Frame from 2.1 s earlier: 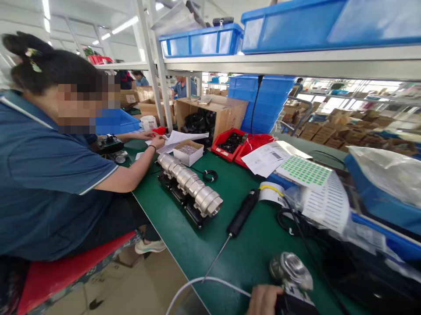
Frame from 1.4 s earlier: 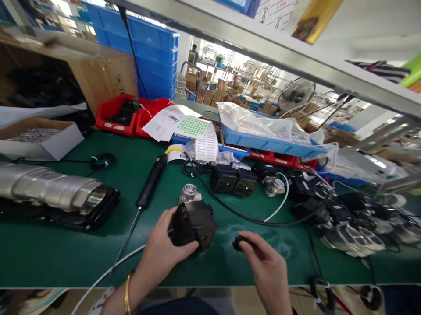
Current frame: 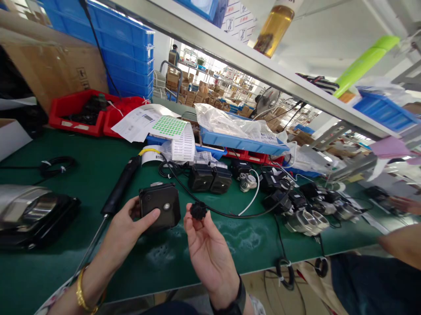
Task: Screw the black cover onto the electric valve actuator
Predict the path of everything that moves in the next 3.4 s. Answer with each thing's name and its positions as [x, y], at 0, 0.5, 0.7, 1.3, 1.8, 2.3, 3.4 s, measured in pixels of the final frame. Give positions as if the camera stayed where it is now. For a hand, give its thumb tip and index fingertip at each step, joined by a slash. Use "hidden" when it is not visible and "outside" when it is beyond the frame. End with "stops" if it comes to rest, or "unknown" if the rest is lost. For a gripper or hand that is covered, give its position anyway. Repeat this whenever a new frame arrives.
black electric valve actuator with steel valve: [159, 207] [145, 206] [141, 205] [145, 207] [153, 214] [164, 245] [158, 244]
left hand: [161, 207]/[152, 198] [156, 210]/[152, 198] [156, 210]/[152, 198] [161, 216]/[152, 200] [161, 233]/[153, 207] [160, 276]/[155, 235] [163, 272]/[149, 228]
right hand: [207, 213]/[199, 208] [148, 208]/[138, 202] [148, 207]/[135, 201] [151, 211]/[142, 206] [155, 219]/[159, 213] unknown

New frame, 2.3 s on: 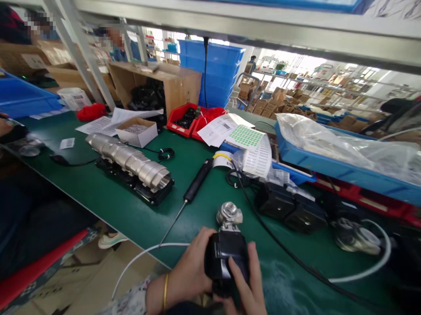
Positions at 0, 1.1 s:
left hand: [221, 284]/[220, 238] [231, 285]/[219, 230]

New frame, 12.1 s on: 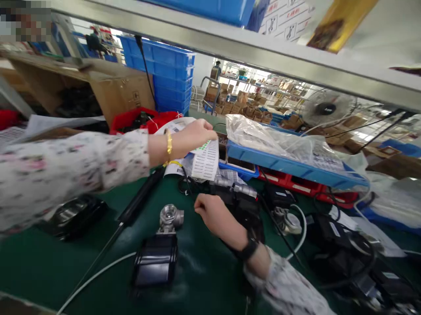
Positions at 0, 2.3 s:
left hand: [209, 146]/[209, 136] [152, 204]/[153, 205]
right hand: [202, 207]/[199, 208] outside/[281, 292]

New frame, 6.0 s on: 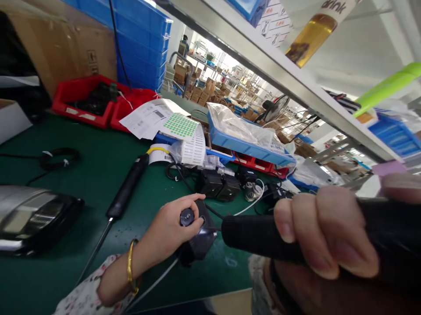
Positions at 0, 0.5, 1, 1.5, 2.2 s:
black electric screwdriver with red cable end: [322, 236] [278, 208] [260, 202] [215, 193] hidden
left hand: [200, 219]/[197, 223] [199, 222]/[200, 223] [197, 224]/[199, 223] [199, 223]/[201, 223] [200, 223]/[205, 220]

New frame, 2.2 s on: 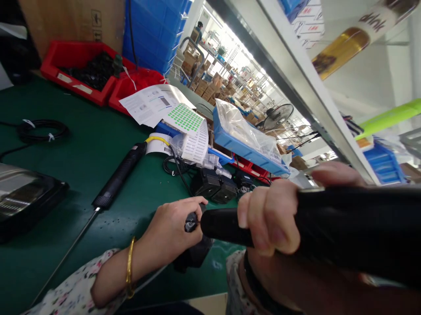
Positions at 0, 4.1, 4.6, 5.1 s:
black electric valve actuator with steel valve: [196, 249] [220, 261] [186, 245] [225, 282]
small round black knob cover: [191, 222] [199, 233] [165, 216] [200, 256]

